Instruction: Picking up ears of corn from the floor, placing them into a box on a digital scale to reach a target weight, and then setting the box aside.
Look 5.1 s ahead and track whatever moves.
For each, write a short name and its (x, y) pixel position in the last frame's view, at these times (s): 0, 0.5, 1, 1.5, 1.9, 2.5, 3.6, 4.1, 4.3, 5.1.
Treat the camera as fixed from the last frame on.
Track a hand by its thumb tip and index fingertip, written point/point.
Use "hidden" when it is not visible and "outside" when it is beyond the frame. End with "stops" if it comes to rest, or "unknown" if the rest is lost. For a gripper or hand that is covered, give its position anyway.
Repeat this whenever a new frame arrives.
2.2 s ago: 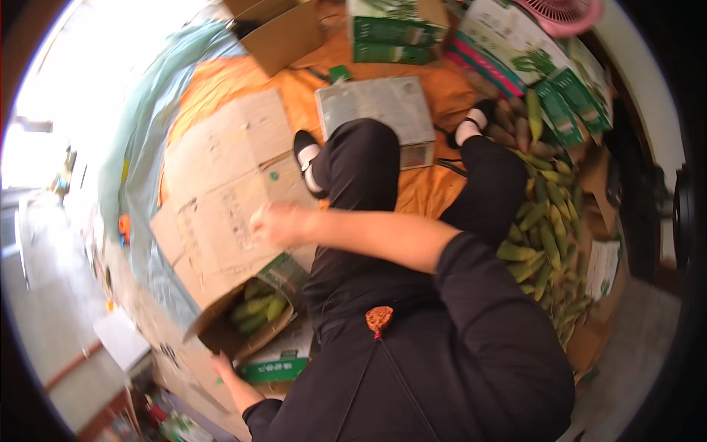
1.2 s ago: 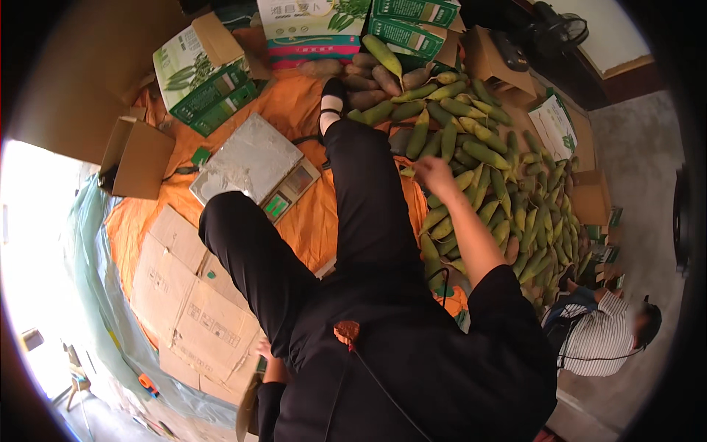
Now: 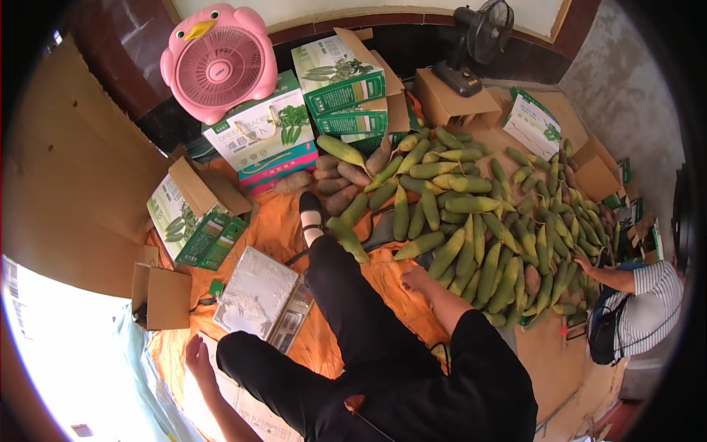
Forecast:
green and white cardboard produce box: (342, 73) (342, 73) (340, 73) (347, 76) (349, 98) (354, 137) (224, 305) (222, 297) (219, 298) (212, 300)
left hand: (203, 345)/(198, 336) (233, 321)/(225, 310) (227, 330)/(220, 323) (222, 336)/(216, 327) (219, 335)/(212, 327) (209, 349)/(203, 341) (224, 368)/(214, 356) (232, 357)/(217, 346) (231, 357)/(221, 350) (224, 356)/(220, 354)
right hand: (401, 277)/(401, 279) (391, 170)/(391, 172) (386, 72)/(389, 77) (390, 70)/(390, 79) (380, 98)/(382, 108) (389, 132)/(383, 132) (269, 285)/(263, 290) (264, 285)/(264, 288) (260, 283)/(262, 283) (443, 292)/(444, 292)

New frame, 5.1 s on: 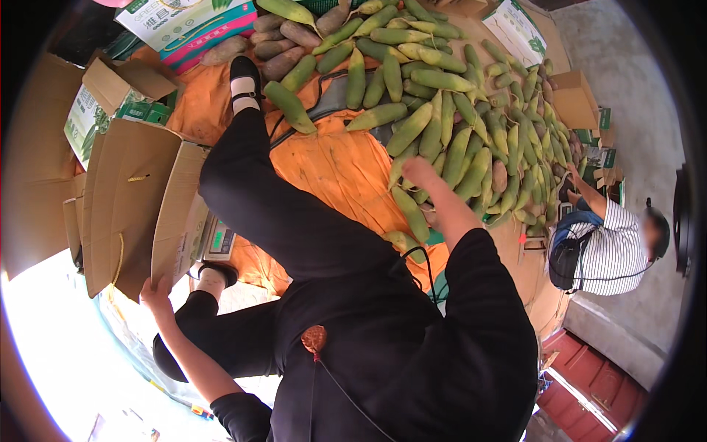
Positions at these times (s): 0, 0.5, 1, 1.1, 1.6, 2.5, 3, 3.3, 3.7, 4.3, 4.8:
green and white cardboard produce box: (141, 210) (141, 213) (142, 214) (139, 216) (144, 214) (148, 208) (149, 201) (148, 228) (155, 199) (142, 220) (150, 206)
long green vegetable: (410, 212) (410, 212) (408, 213) (405, 212) (388, 194) (354, 161) (298, 87) (104, 180) (169, 212) hidden hidden
right hand: (405, 172)/(406, 173) (412, 196)/(412, 193) (410, 197)/(411, 192) (410, 196)/(410, 194) (356, 187)/(358, 190) (353, 182)/(364, 167) (315, 115)/(317, 85) (150, 160)/(121, 138) (170, 203)/(163, 190) (132, 200)/(127, 197) (392, 121)/(399, 118)

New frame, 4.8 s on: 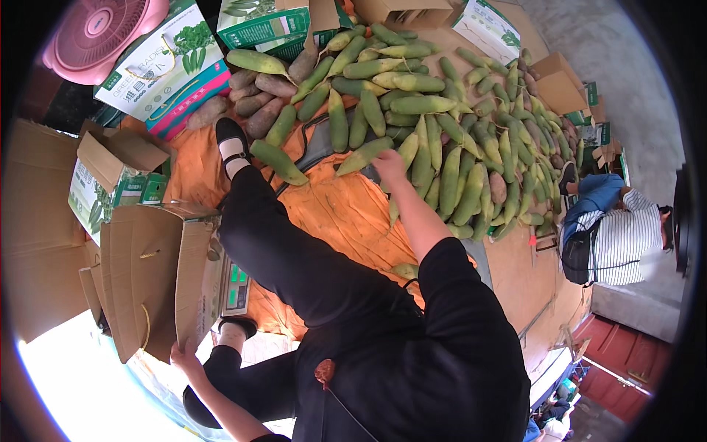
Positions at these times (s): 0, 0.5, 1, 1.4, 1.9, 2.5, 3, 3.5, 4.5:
green and white cardboard produce box: (160, 282) (154, 294) (157, 283) (163, 289) (164, 290) (158, 297) (158, 283) (152, 289) (160, 288)
long green vegetable: (407, 152) (391, 160) (369, 152) (198, 145) (160, 310) hidden hidden hidden hidden
long green vegetable: (421, 155) (421, 155) (421, 155) (421, 155) (421, 155) (421, 155) (421, 155) (408, 147) (342, 188)
left hand: (188, 342)/(183, 338) (188, 352)/(182, 349) (191, 324)/(178, 311) (200, 318)/(195, 313) (200, 316)/(194, 315) (193, 317)/(188, 317) (185, 317)/(180, 313) (182, 323)/(177, 321) (186, 321)/(181, 319)
right hand: (370, 160)/(376, 156) (388, 166)/(402, 167) (369, 161)/(379, 156) (252, 150)/(243, 110) (173, 292)/(165, 285) (161, 291)/(156, 286) (342, 149)/(344, 142) (404, 174)/(422, 167) (363, 183)/(355, 174)

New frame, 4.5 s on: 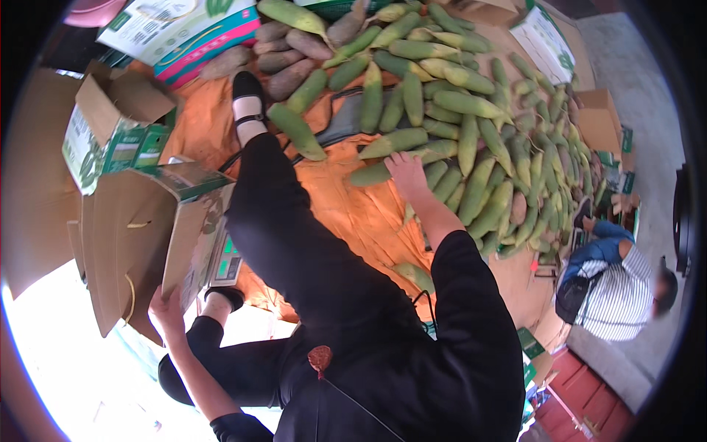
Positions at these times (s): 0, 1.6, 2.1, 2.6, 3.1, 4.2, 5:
green and white cardboard produce box: (152, 249) (165, 231) (147, 251) (143, 253) (158, 229) (155, 239) (146, 267)
long green vegetable: (434, 175) (434, 175) (434, 175) (434, 175) (443, 183) (371, 195) (118, 301)
left hand: (175, 289)/(170, 285) (187, 283)/(185, 284) (182, 283)/(178, 281) (174, 288)/(168, 285) (185, 275)/(181, 272) (189, 283)/(185, 279) (190, 284)/(185, 282)
right hand: (395, 172)/(389, 160) (176, 270)/(172, 262) (162, 206)/(152, 182) (403, 218)/(403, 220) (406, 203)/(414, 195) (374, 216)/(385, 201) (140, 262)/(126, 257)

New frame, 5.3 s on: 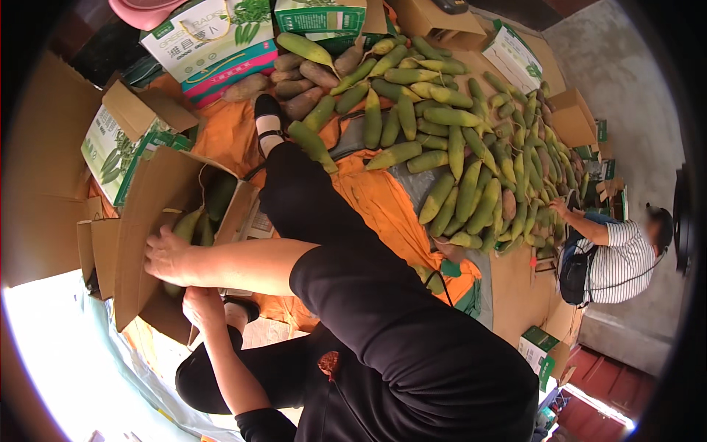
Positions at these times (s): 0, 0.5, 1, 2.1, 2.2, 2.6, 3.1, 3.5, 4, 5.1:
green and white cardboard produce box: (177, 238) (170, 243) (174, 240) (176, 239) (176, 241) (172, 252) (168, 243) (168, 239) (170, 242) (175, 235)
long green vegetable: (171, 260) (193, 241) (193, 241) hidden hidden hidden hidden hidden hidden hidden
long green vegetable: (394, 155) (394, 155) (394, 155) (377, 141) (360, 125) (140, 178) (182, 280) hidden hidden hidden
left hand: (210, 277)/(205, 284) (201, 278)/(193, 277) (200, 282)/(193, 280) (210, 278)/(204, 276) (210, 279)/(204, 278) (207, 276)/(199, 276) (206, 280)/(195, 272) (206, 275)/(194, 273) (200, 278)/(188, 275) (199, 277)/(187, 273)
right hand: (164, 267)/(165, 265) (312, 145)/(315, 134) (384, 178)/(387, 180) (383, 160)/(383, 153) (368, 146)/(366, 133) (195, 173)/(165, 139) (192, 260)/(185, 255) (200, 167)/(190, 148) (384, 218)/(385, 211) (392, 214)/(392, 210)

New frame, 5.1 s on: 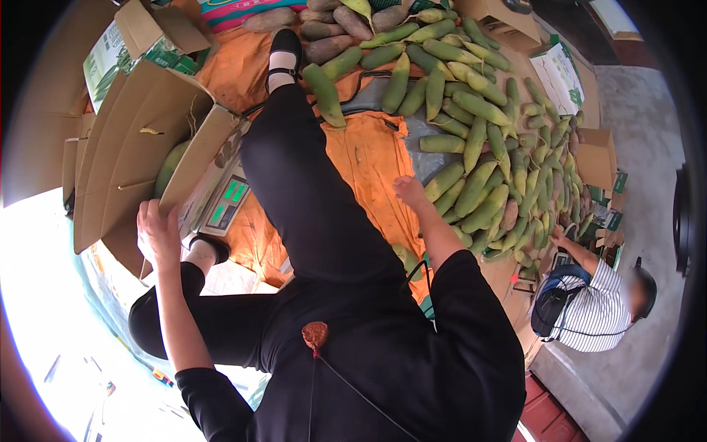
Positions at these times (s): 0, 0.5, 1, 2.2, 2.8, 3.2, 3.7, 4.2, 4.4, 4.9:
green and white cardboard produce box: (155, 160) (166, 150) (171, 150) (159, 138) (137, 168) (131, 179) (138, 189) (141, 191) (139, 202) (139, 202)
long green vegetable: (435, 93) (435, 93) (435, 93) (431, 94) (418, 64) (198, 26) (158, 169) stops
left hand: (172, 209)/(159, 203) (170, 213)/(158, 209) (165, 217)/(153, 213) (170, 218)/(161, 214) (178, 210)/(168, 208) (180, 205)/(170, 203) (180, 207)/(169, 200) (173, 217)/(155, 193) (155, 236)/(133, 212) (152, 251)/(134, 232)
right hand: (393, 187)/(393, 182) (442, 131)/(441, 132) (445, 124)/(441, 126) (425, 87)/(445, 80) (427, 86)/(441, 68) outside (222, 59)/(224, 37) (398, 164)/(401, 158) (396, 190)/(398, 186) (382, 195)/(381, 194)

